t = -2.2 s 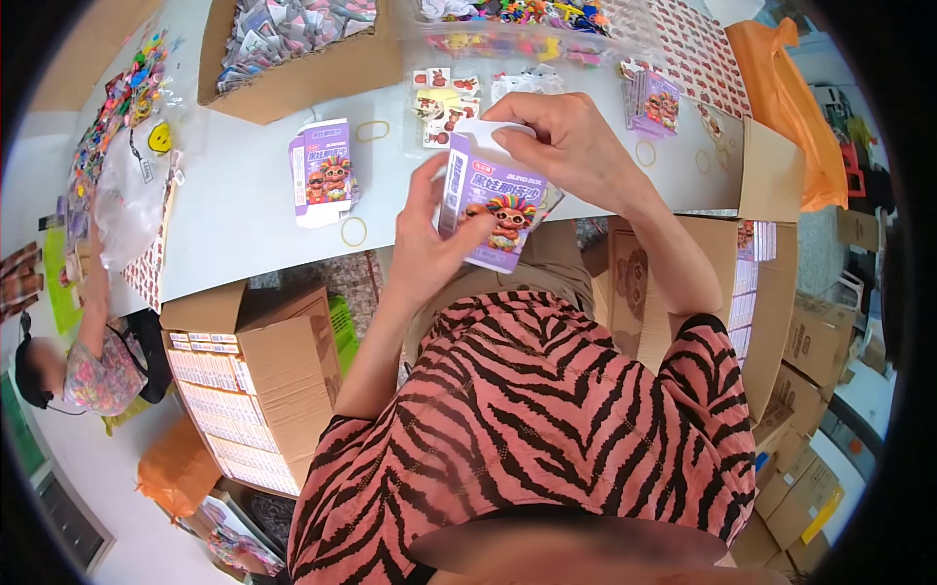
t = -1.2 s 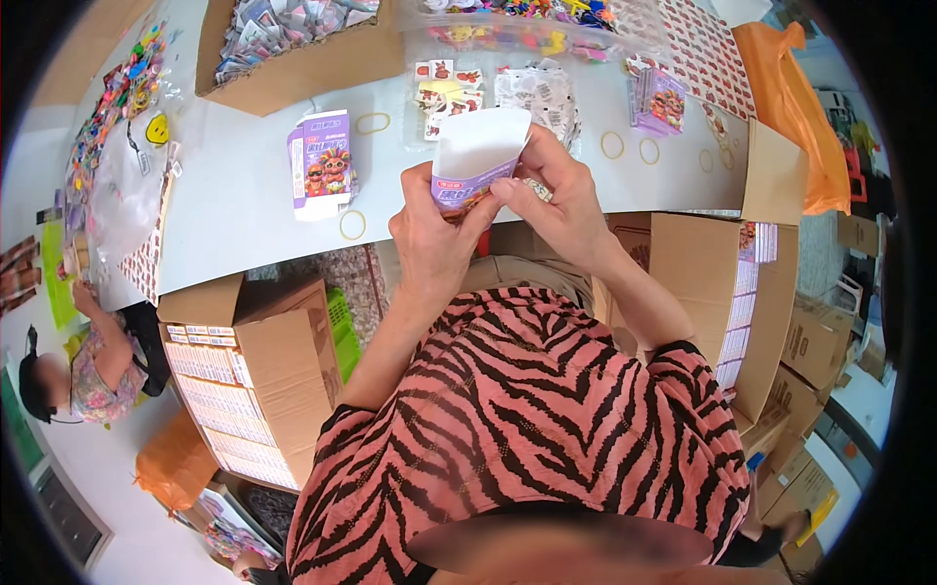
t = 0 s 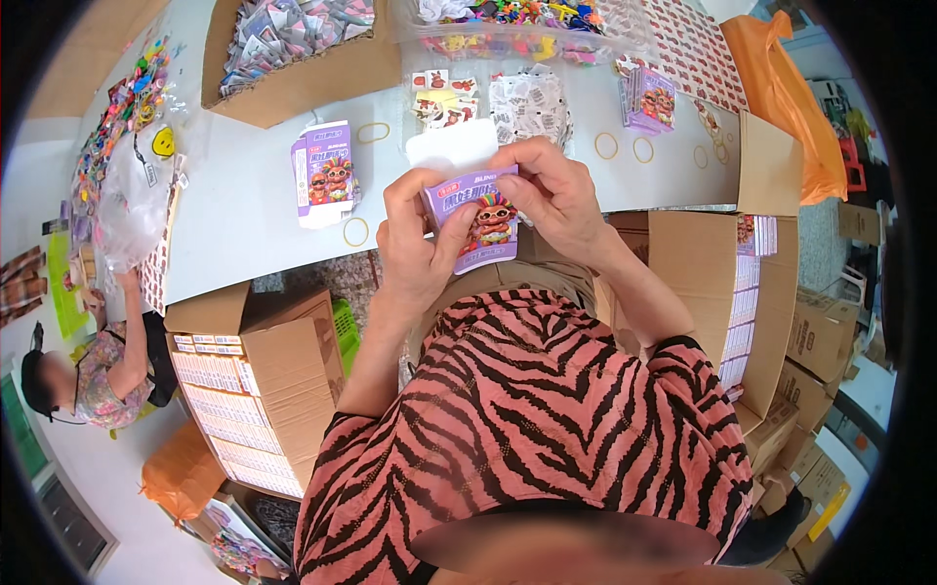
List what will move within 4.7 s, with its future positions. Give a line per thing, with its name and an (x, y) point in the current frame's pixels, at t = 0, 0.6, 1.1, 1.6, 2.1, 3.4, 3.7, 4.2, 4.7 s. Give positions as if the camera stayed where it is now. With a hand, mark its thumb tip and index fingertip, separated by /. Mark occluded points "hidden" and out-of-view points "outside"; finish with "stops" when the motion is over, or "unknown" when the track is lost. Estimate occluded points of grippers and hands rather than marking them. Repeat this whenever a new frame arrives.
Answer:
purple blind box carton: (473, 209) (473, 233) (476, 243) (485, 274) (493, 307) (496, 318) (489, 294) (484, 277) (469, 238)
left hand: (467, 210)/(427, 173) (455, 227)/(437, 205) (456, 225)/(445, 181) (473, 254)/(467, 219) (463, 251)/(467, 243) (474, 305)/(467, 261) (495, 304)/(510, 258) (502, 271)/(511, 227) (476, 211)/(468, 168)
right hand: (500, 186)/(491, 167) (502, 218)/(496, 197) (507, 224)/(479, 185) (507, 225)/(489, 215) (506, 260)/(497, 250) (536, 292)/(507, 267) (525, 254)/(497, 232) (513, 212)/(496, 207) (498, 172)/(474, 164)

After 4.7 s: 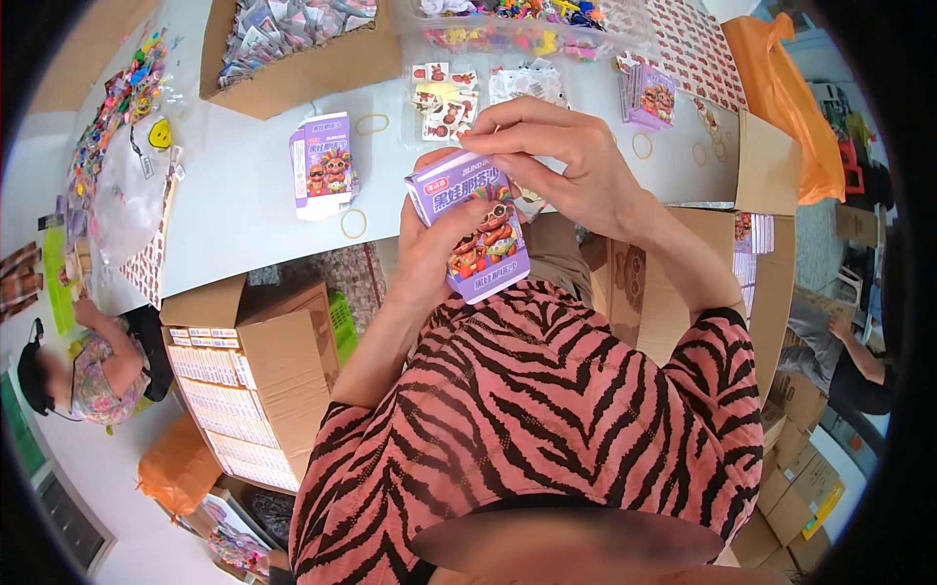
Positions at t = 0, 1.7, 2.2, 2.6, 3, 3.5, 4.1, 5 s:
purple blind box carton: (471, 227) (494, 242) (484, 227) (528, 221) (487, 196) (399, 138) (358, 152) (380, 151)
left hand: (479, 199)/(470, 158) (498, 227)/(495, 172) (484, 201)/(488, 160) (489, 249)/(516, 162) (513, 233)/(519, 179) (431, 152)/(418, 128) (389, 161)/(383, 142) (409, 170)/(393, 144)
right hand: (501, 161)/(478, 153) (496, 205)/(459, 180) (487, 178)/(456, 154) (496, 173)/(480, 177) (480, 181)/(462, 186) outside outside outside

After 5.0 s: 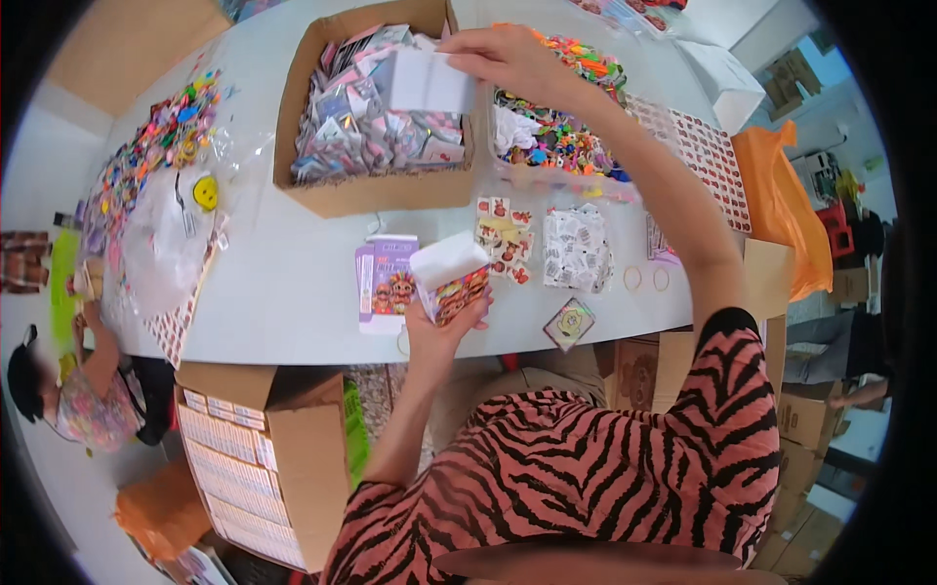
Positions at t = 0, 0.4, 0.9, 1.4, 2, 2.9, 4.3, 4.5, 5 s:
purple blind box carton: (452, 281) (495, 299) (510, 299) (497, 335) (502, 274) (498, 273) (529, 307) (525, 306) (502, 302)
flat packet with yellow cartoon card: (430, 82) (543, 259) (546, 293) (526, 274) (508, 258) (504, 257) hidden hidden hidden
left hand: (479, 304)/(463, 274) (515, 317)/(509, 292) (527, 322)/(516, 299) (516, 341)/(513, 308) (517, 300)/(513, 275) (510, 298)/(506, 275) (538, 329)/(532, 297) (536, 330)/(528, 296) (516, 321)/(504, 290)
right hand: (454, 64)/(443, 58) (569, 230)/(547, 219) (557, 272)/(532, 262) (525, 330)/(506, 316) (559, 212)/(538, 195) (603, 106)/(610, 104) (564, 284)/(561, 271) (555, 294)/(560, 279) (566, 288)/(554, 273)

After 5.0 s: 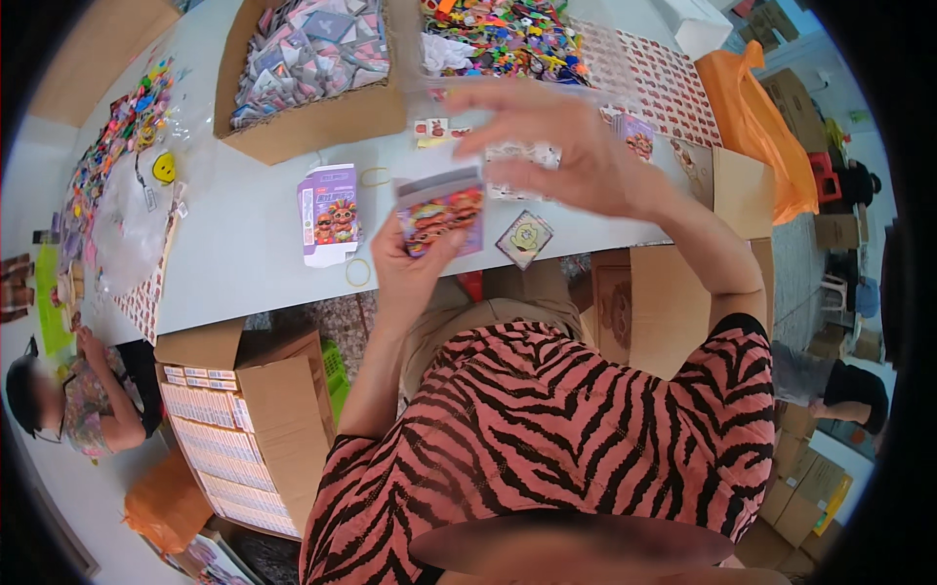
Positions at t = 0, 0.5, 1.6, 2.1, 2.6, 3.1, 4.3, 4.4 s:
purple blind box carton: (441, 214) (401, 217) (451, 222) (456, 232) (437, 236) (411, 241) (461, 212) (448, 198)
small white printed sticker: hidden (504, 177) (494, 163) (456, 203) hidden hidden hidden hidden
left hand: (459, 234)/(442, 201) (423, 237)/(407, 212) (460, 240)/(452, 217) (468, 249)/(458, 222) (451, 251)/(440, 226) (424, 256)/(417, 238) (477, 234)/(464, 207) (464, 222)/(447, 193)
right hand: (497, 171)/(477, 152) (513, 185)/(505, 167) (509, 152)/(513, 148) (471, 198)/(467, 194) (475, 150)/(470, 145) (455, 167)/(461, 154) (480, 193)/(456, 188) (496, 159)/(468, 141)

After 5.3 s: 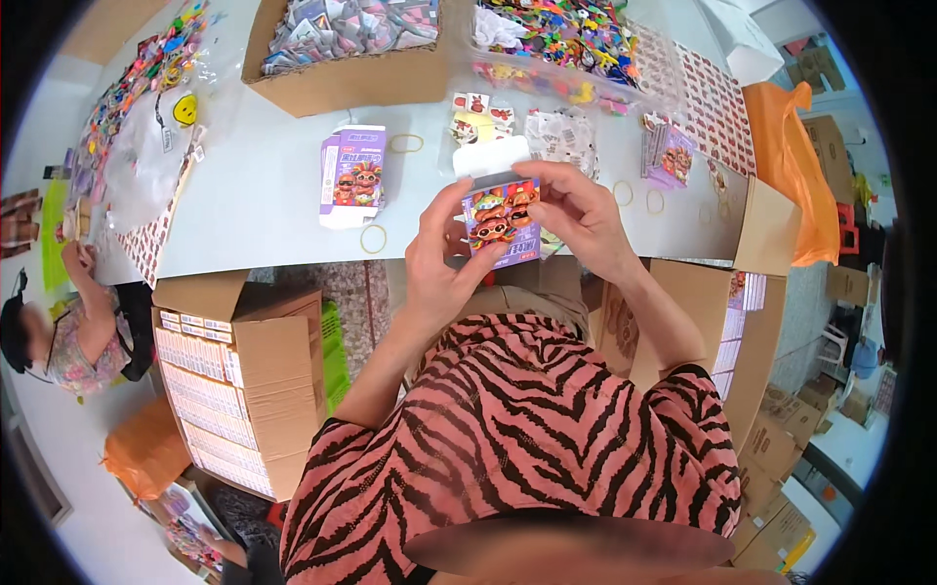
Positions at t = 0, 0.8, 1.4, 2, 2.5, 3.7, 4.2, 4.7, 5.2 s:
purple blind box carton: (499, 212) (495, 282) (495, 317) (495, 318) (494, 319) (479, 315) (665, 165) (676, 162) (670, 143)
purple blind box carton: (354, 175) (354, 175) (354, 175) (354, 175) (354, 175) (354, 175) (354, 175) (360, 153) (336, 171)
left hand: (498, 245)/(454, 178) (471, 283)/(462, 262) (477, 307)/(482, 289) (481, 293)/(482, 286) (482, 294)/(483, 287) (462, 302)/(465, 283) (449, 224)/(436, 184) (373, 173)/(341, 139) (352, 168)/(302, 142)
right hand: (533, 211)/(518, 172) (522, 278)/(510, 236) (517, 309)/(508, 289) (517, 295)/(514, 289) (521, 297)/(512, 290) (512, 305)/(506, 291) (687, 150)/(684, 133) (699, 155)/(710, 142) (662, 154)/(677, 137)

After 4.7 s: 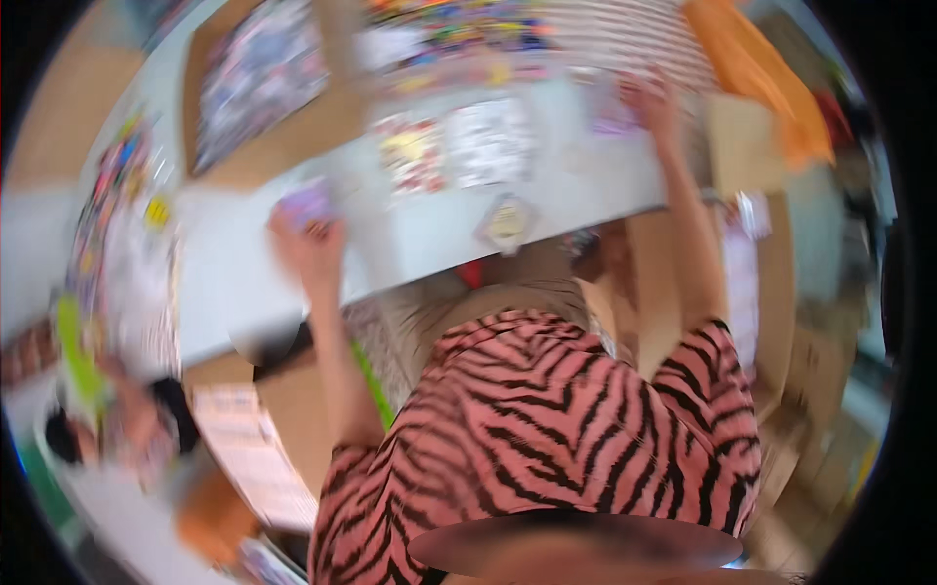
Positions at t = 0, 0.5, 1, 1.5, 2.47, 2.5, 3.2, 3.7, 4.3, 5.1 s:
purple blind box carton: (615, 102) (594, 86) stops
purple blind box carton: (307, 209) (297, 231) (397, 250) (435, 268) (436, 278) (436, 276) (448, 264) (440, 295) (447, 294) (426, 300)
left hand: (325, 223)/(285, 204) (308, 224)/(257, 216) (403, 256)/(374, 204) (422, 268)/(403, 213) (397, 262)/(416, 226) (400, 264)/(415, 227) (397, 228)/(407, 191) (417, 277)/(427, 249) (473, 298)/(469, 257) (445, 305)/(426, 267)
right hand: (634, 86)/(640, 68) (579, 104)/(585, 80) (484, 178)/(465, 157) (464, 258)/(453, 233) (439, 271)/(445, 253) (437, 271)/(443, 252) (461, 245)/(463, 231) (425, 268)/(411, 255) (442, 268)/(453, 265) (443, 304)/(411, 242)

